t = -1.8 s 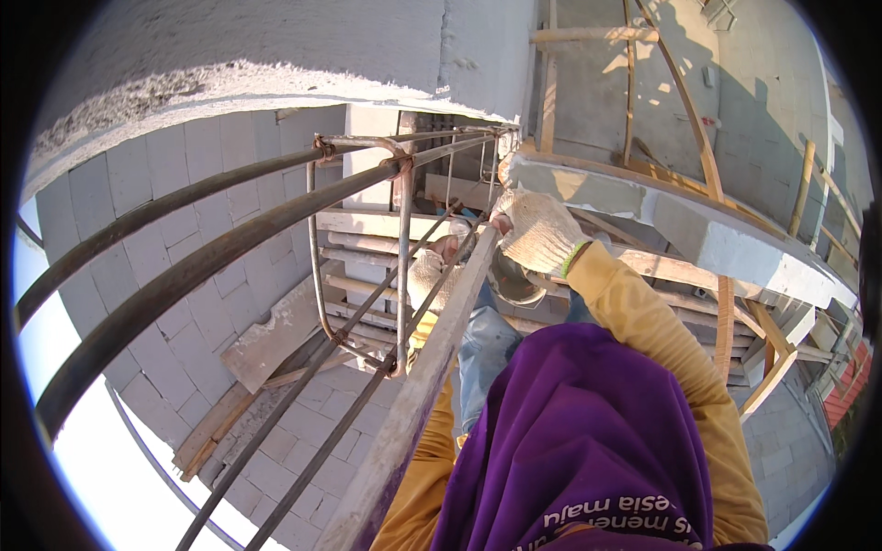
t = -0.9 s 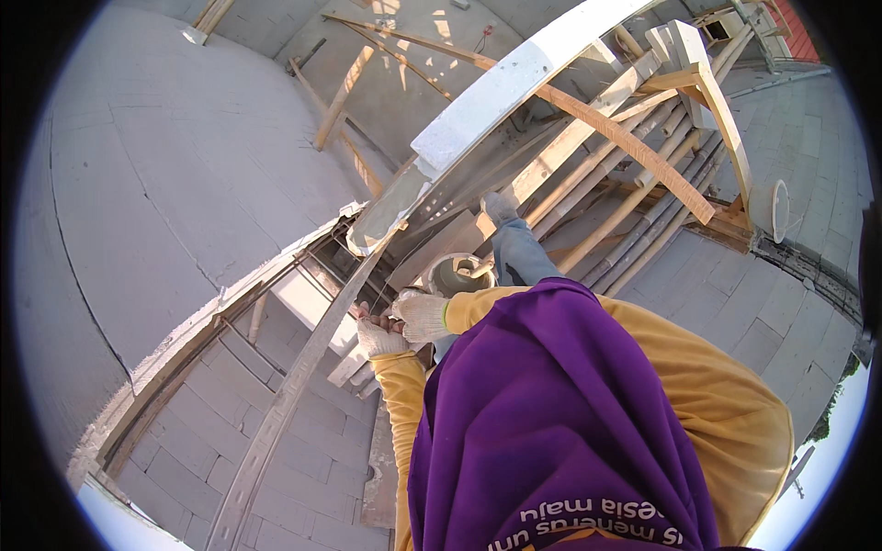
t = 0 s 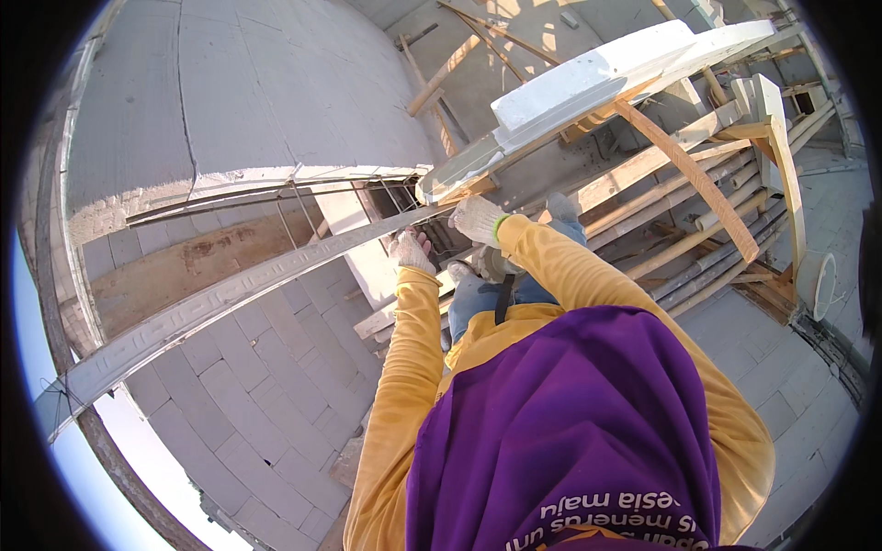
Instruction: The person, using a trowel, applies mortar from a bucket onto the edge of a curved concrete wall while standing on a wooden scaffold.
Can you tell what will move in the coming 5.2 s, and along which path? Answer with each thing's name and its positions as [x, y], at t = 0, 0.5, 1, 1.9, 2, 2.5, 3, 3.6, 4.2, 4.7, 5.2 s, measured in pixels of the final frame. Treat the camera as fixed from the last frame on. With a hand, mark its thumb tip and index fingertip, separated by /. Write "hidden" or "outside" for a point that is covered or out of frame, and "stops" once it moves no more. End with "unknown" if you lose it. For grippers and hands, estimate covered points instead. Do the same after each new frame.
left hand: [400, 232]/[404, 229] [400, 234]/[405, 231] [377, 248]/[384, 241] [368, 241]/[376, 229] [371, 240]/[378, 229] [384, 239]/[384, 230] [392, 246]/[386, 237] [383, 243]/[388, 239] [398, 246]/[400, 242] [415, 248]/[416, 236] [429, 253]/[433, 239]
right hand: [465, 233]/[461, 226] [435, 203]/[433, 203] [388, 182]/[387, 186] [364, 246]/[364, 242] [365, 243]/[365, 239] [378, 226]/[380, 222] [377, 235]/[374, 227] [372, 222]/[370, 215] [355, 209]/[355, 205] [411, 243]/[414, 236] [406, 262]/[418, 256]

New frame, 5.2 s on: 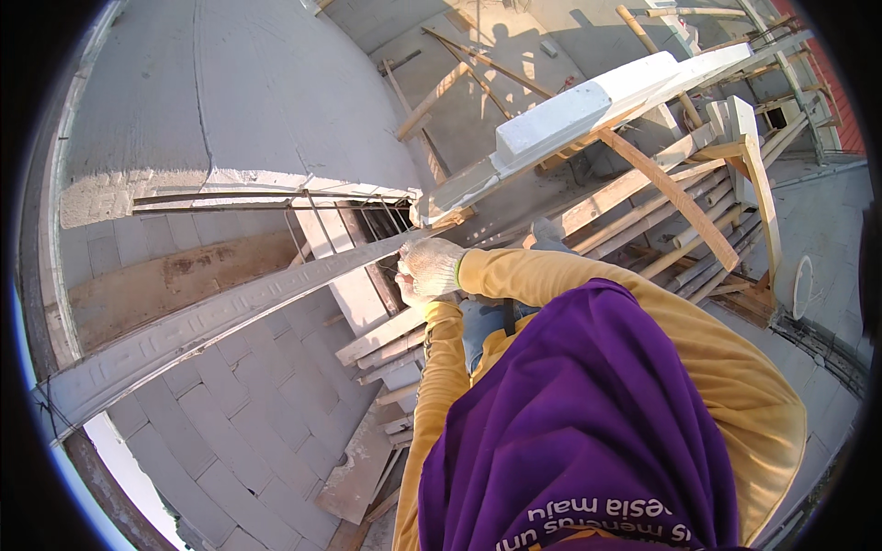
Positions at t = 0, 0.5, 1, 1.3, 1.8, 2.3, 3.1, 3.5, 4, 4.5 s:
left hand: [425, 274]/[429, 260] [410, 258]/[404, 254] [391, 268]/[391, 264] [374, 266]/[374, 257] [357, 266]/[340, 266] [372, 294]/[368, 285] [383, 288]/[390, 283] [385, 278]/[397, 275] [378, 274]/[392, 267] [379, 273]/[391, 263]
right hand: [406, 282]/[417, 276] [427, 258]/[429, 252] [385, 207]/[381, 216] [363, 224]/[373, 227] [362, 246]/[368, 241] [378, 214]/[389, 208] [418, 277]/[422, 268] [405, 266]/[407, 259] [417, 275]/[406, 259] [409, 247]/[406, 239]

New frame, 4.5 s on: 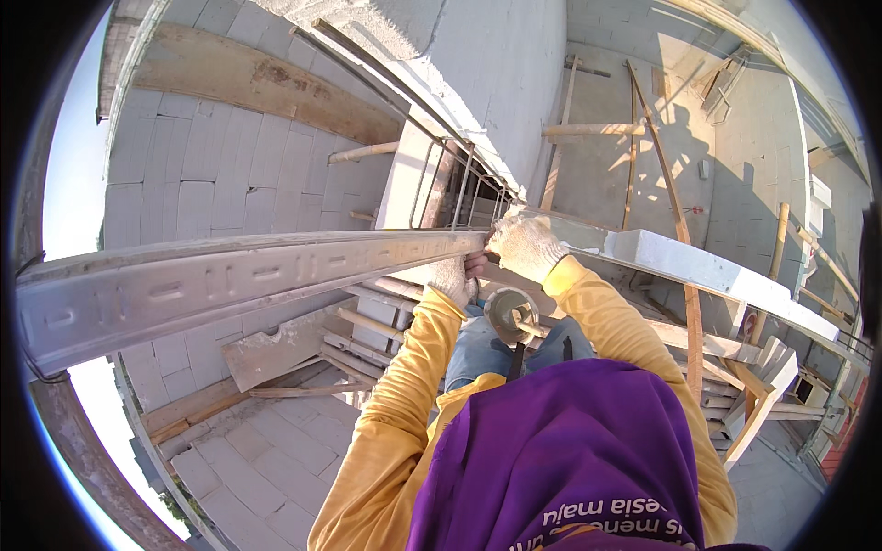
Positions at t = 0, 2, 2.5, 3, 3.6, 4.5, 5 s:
white aerated concrete block: [703, 267] [703, 267] [703, 267] [703, 267] [703, 267] [703, 267] [687, 258]
left hand: [452, 244]/[468, 246] [446, 238]/[430, 248] [441, 237]/[426, 249] [442, 238]/[424, 251] [445, 240]/[431, 252] [531, 420]/[517, 422] [598, 461]/[601, 459]
right hand: [498, 253]/[501, 244] [656, 326]/[657, 321] [685, 380]/[684, 377] [695, 382]/[694, 378] [704, 411]/[707, 411] [748, 272]/[746, 263] [743, 266]/[736, 244]

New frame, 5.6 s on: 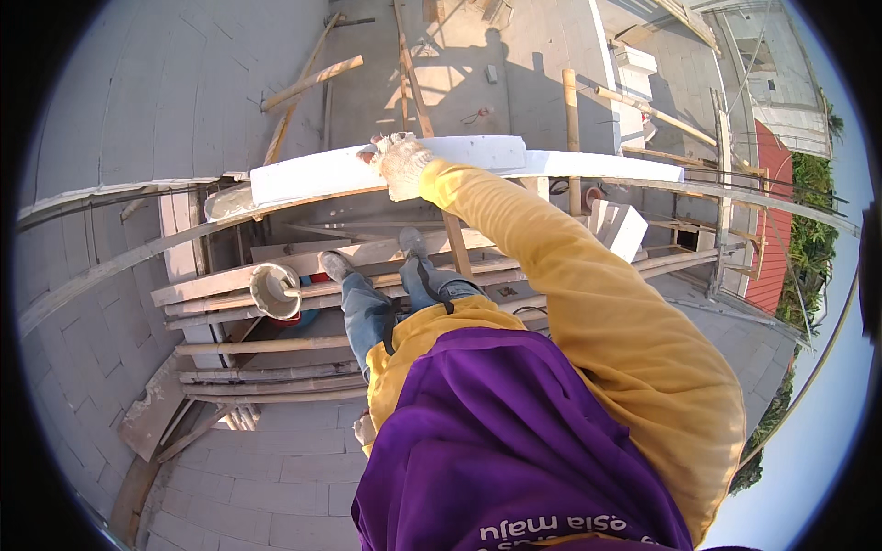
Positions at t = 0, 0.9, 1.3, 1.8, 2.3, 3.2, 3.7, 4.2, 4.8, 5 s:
white aerated concrete block: [386, 165] [328, 174] [374, 158] [471, 147] [502, 154] [512, 154] [504, 151] stops
left hand: [358, 414]/[358, 410] [351, 414]/[351, 414] [352, 426]/[352, 424] [318, 414]/[315, 413] [307, 415]/[304, 417] [318, 391]/[316, 391] [350, 389]/[351, 386] [340, 343]/[342, 337] [305, 302]/[314, 295] [299, 297]/[299, 293]
right hand: [398, 182]/[366, 151] [399, 175]/[365, 140] [456, 158]/[425, 120] [545, 160]/[539, 133] [574, 166]/[567, 143] [583, 170]/[572, 146] [543, 112]/[528, 93] [433, 240]/[416, 234] [430, 243]/[425, 231] [422, 245]/[420, 233]

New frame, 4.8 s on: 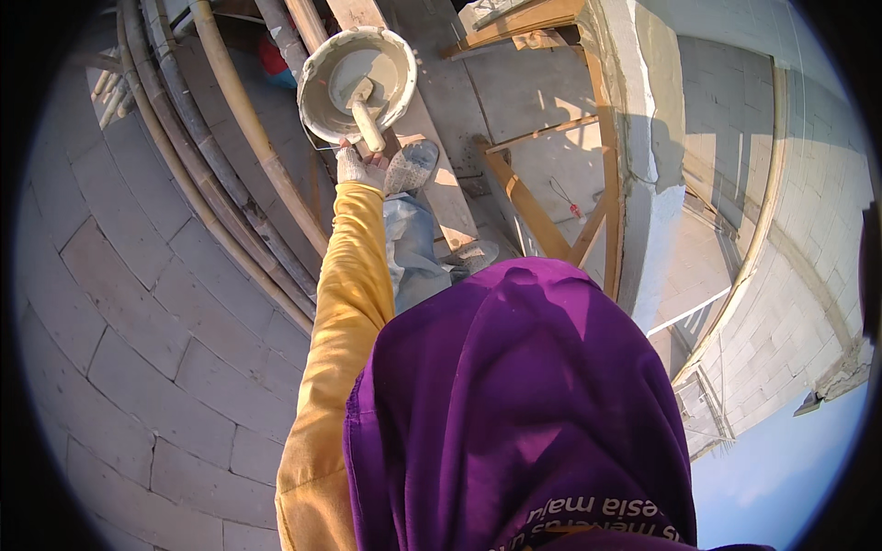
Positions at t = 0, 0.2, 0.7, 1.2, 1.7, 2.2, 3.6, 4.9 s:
mortar bucket: [357, 85] [359, 81] [369, 157] [547, 529] outside outside [652, 421] [485, 412]
wooden-handled trowel: [362, 112] [362, 106] [368, 186] [506, 536] [533, 543] [629, 539] [666, 426] [655, 338]
left hand: [344, 138]/[357, 142] [347, 122]/[354, 118] [371, 235]/[362, 224] [405, 486]/[404, 470] [443, 515]/[415, 505] outside [516, 359]/[524, 332] [324, 422]/[309, 351]
right hand: [575, 409]/[583, 394] [569, 399]/[577, 384] [552, 396]/[562, 378] [618, 398]/[590, 369] [508, 492]/[532, 453] [591, 497]/[619, 474] [598, 427]/[606, 397] [595, 352]/[601, 342]

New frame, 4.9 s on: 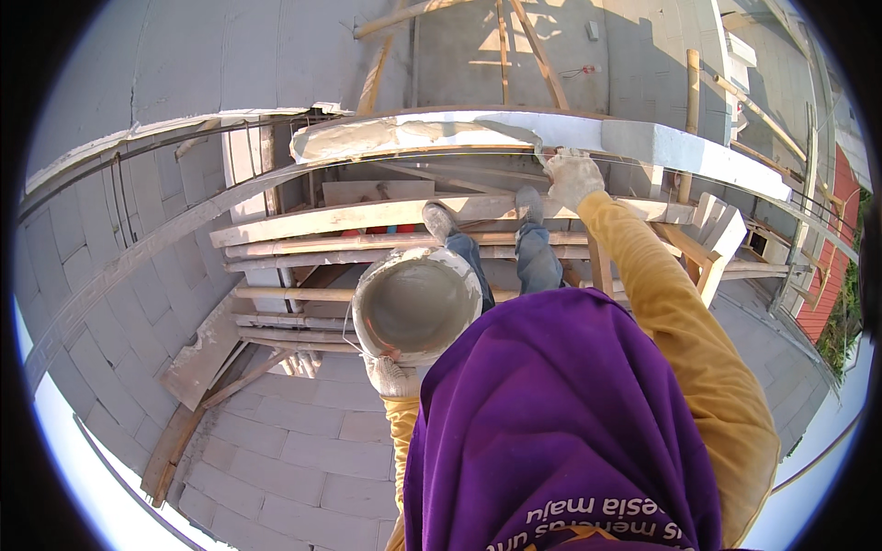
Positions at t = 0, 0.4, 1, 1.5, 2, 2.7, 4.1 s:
mortar bucket: [416, 306] [419, 297] [400, 303] [400, 302] [395, 302] [437, 265] [446, 268]
wooden-handled trowel: [531, 142] [460, 139] [538, 143] [501, 202] [470, 154] [480, 223] [595, 161]
left hand: [392, 352]/[376, 335] [387, 343]/[371, 325] [375, 348]/[365, 334] [367, 344]/[362, 334] [366, 348]/[358, 336] [408, 305]/[402, 297] [415, 313]/[414, 303]
right hand: [556, 186]/[556, 174] [490, 192]/[481, 152] [534, 189]/[545, 179] [514, 238]/[521, 223] [479, 204]/[484, 185] [514, 274]/[515, 257] [593, 193]/[598, 181]

